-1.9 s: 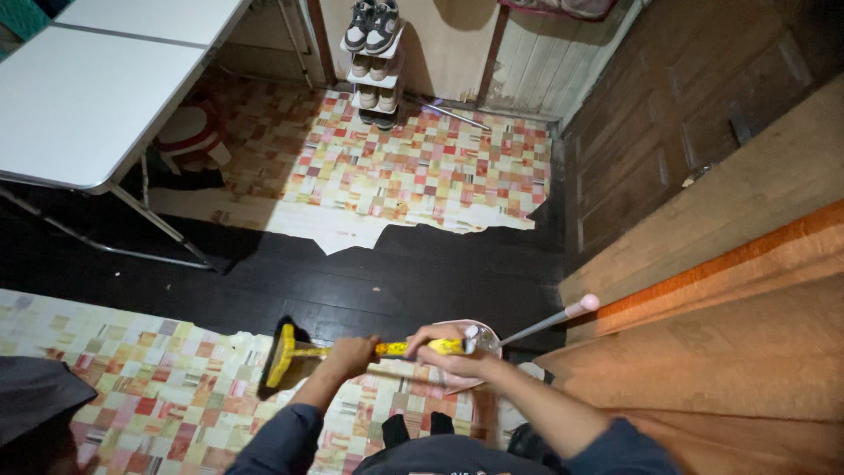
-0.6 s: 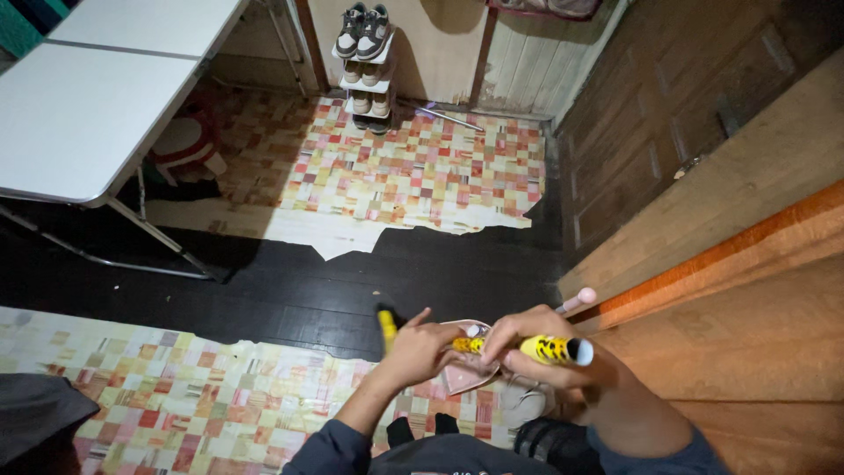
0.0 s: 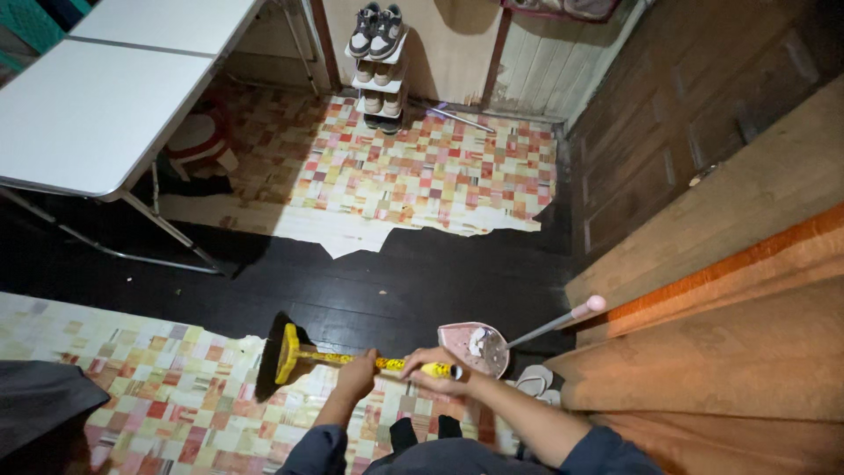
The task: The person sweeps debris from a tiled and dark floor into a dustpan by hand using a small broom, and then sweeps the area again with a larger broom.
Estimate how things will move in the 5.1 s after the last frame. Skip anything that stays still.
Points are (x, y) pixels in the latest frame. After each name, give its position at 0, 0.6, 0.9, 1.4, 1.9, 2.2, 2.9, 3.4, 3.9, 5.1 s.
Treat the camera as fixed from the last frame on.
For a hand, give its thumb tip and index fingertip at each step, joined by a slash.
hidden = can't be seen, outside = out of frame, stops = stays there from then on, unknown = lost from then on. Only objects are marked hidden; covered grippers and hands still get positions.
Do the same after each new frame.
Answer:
yellow broom with black-patterned handle: (346, 359) (462, 347) (451, 348) (407, 342) (400, 347) (444, 347) (454, 353) (391, 349) (462, 352) (407, 362)
left hand: (378, 367)/(378, 354) (462, 355)/(467, 340) (476, 369)/(472, 355) (411, 354)/(402, 339) (394, 352)/(395, 335) (443, 361)/(444, 344) (454, 361)/(451, 343) (389, 351)/(387, 333) (462, 360)/(463, 343) (398, 367)/(400, 352)
right hand: (410, 377)/(402, 377) (484, 357)/(469, 358) (465, 392)/(447, 397) (456, 348)/(448, 357) (431, 352)/(428, 354) (463, 349)/(452, 353) (491, 372)/(476, 376) (423, 349)/(415, 350) (477, 361)/(463, 360) (442, 361)/(437, 367)

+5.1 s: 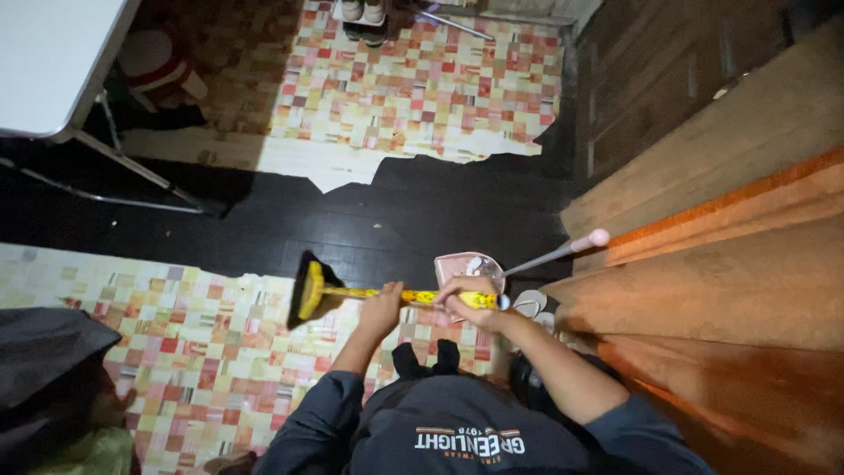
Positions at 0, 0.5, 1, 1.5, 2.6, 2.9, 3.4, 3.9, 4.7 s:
yellow broom with black-patterned handle: (406, 296) (515, 315) (446, 313) (388, 305) (468, 318) (391, 309) (447, 302) (487, 311) (395, 294)
left hand: (398, 300)/(399, 285) (513, 324)/(511, 305) (445, 320)/(444, 300) (390, 309)/(386, 296) (469, 325)/(462, 303) (388, 313)/(388, 300) (446, 305)/(450, 289) (489, 317)/(484, 298) (394, 297)/(389, 284)
right hand: (443, 295)/(437, 301) (567, 332)/(553, 326) (522, 333)/(500, 317) (427, 307)/(418, 311) (566, 362)/(542, 350) (428, 329)/(423, 335) (475, 311)/(463, 313) (511, 345)/(491, 346) (432, 297)/(425, 298)

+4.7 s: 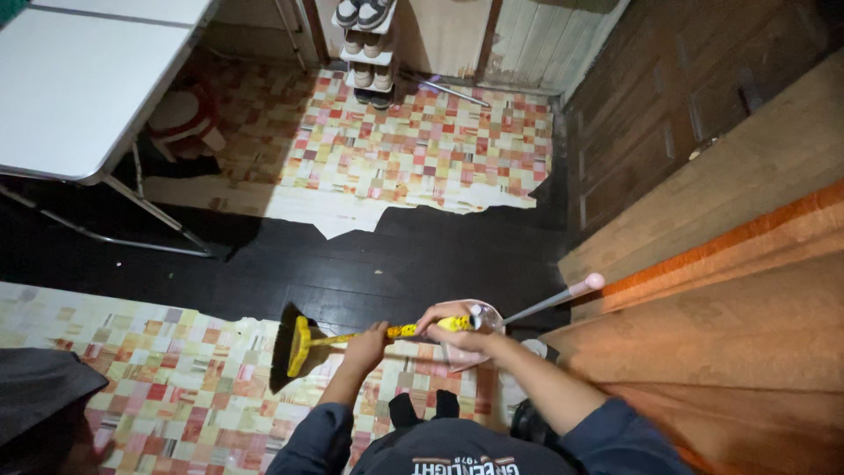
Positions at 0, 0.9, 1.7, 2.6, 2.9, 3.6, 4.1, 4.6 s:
yellow broom with black-patterned handle: (393, 332) (490, 339) (383, 336) (471, 325) (474, 336) (412, 326) (516, 341) (685, 386)
pink long-handled dustpan: (473, 325) (473, 325) (473, 325) (473, 325) (473, 325) (473, 325) (473, 325) (549, 318)
left hand: (392, 337)/(387, 324) (487, 350)/(489, 328) (386, 339)/(382, 327) (474, 335)/(479, 317) (474, 346)/(472, 324) (410, 333)/(410, 320) (504, 357)/(509, 336) (580, 311)/(596, 289)
right hand: (430, 331)/(423, 333) (517, 360)/(500, 358) (419, 342)/(413, 344) (489, 345)/(472, 347) (517, 357)/(495, 357) (448, 327)/(440, 329) (558, 330)/(547, 326) outside

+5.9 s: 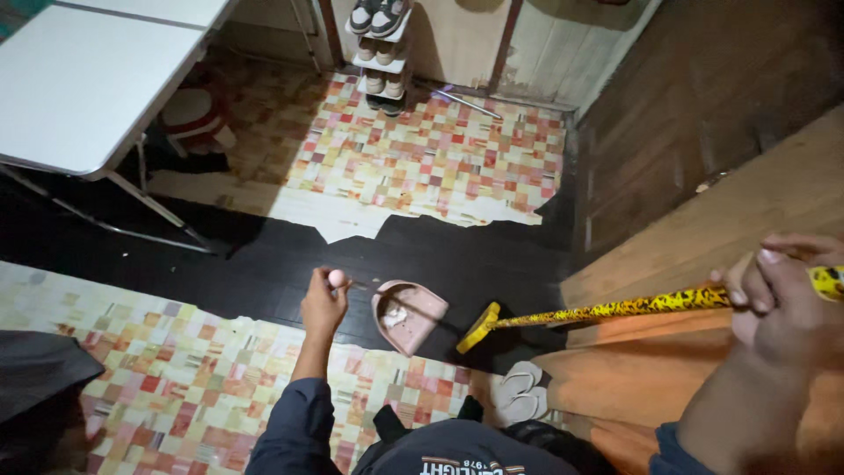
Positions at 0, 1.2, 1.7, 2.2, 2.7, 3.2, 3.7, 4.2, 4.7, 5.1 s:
yellow broom with black-patterned handle: (620, 309) (489, 234) (447, 251) (468, 254) (447, 256) (462, 249) (482, 280) (426, 271) (487, 270) (488, 286)
pink long-handled dustpan: (409, 315) (369, 311) stops
left hand: (345, 281)/(330, 274) (348, 268)/(323, 244) (426, 221)/(422, 222) (461, 232)/(461, 233) (483, 201)/(483, 195) (436, 221)/(432, 241) (472, 259)/(465, 278) (512, 260)/(495, 272) (469, 261)/(464, 278) (477, 276)/(470, 292)
right hand: (769, 259)/(769, 259) (485, 192)/(488, 182) (443, 264)/(452, 259) (458, 262)/(463, 264) (419, 244)/(418, 230) (459, 249)/(470, 256) (475, 280)/(472, 282) (417, 277)/(416, 273) (487, 268)/(483, 261) (480, 292)/(480, 291)

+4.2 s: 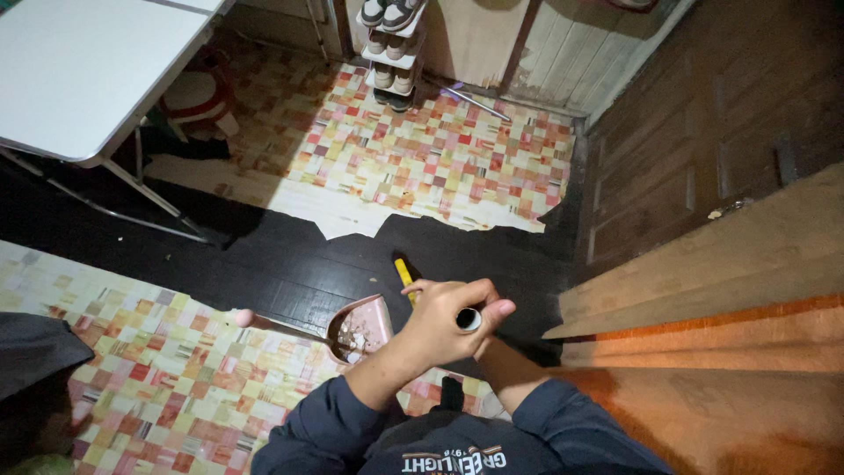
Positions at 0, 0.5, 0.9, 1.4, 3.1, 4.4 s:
yellow broom with black-patterned handle: (419, 297) (484, 293) (484, 308) (428, 290) (418, 298) (415, 295)
left hand: (511, 306)/(491, 314) (465, 288)/(459, 304) (473, 303)/(464, 318) (478, 290)/(460, 306) (423, 303)/(419, 317) (480, 332)/(460, 336)
right hand: (411, 296)/(410, 291) (484, 288)/(481, 279) (474, 310)/(474, 308) (409, 299)/(407, 295) (388, 299)/(392, 301) (419, 302)/(424, 314)

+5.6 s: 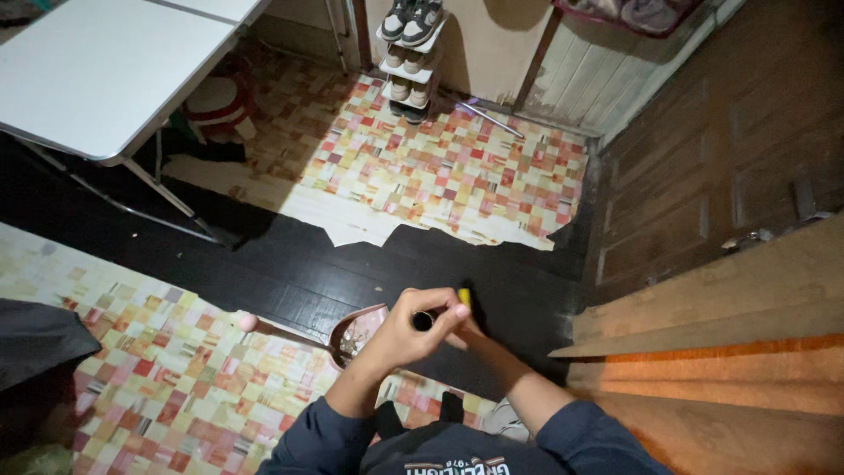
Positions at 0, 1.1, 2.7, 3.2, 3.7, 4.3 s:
yellow broom with black-patterned handle: (448, 309) (500, 344) (498, 341) (439, 316) (436, 314) (506, 342)
left hand: (465, 310)/(460, 327) (488, 351)/(482, 362) (490, 353)/(488, 361) (481, 303)/(477, 320) (458, 347)/(449, 355) (500, 362)/(500, 367)
right hand: (439, 315)/(426, 310) (494, 339)/(486, 329) (485, 337)/(479, 336) (423, 299)/(411, 305) (394, 318)/(391, 316) (497, 342)/(492, 334)

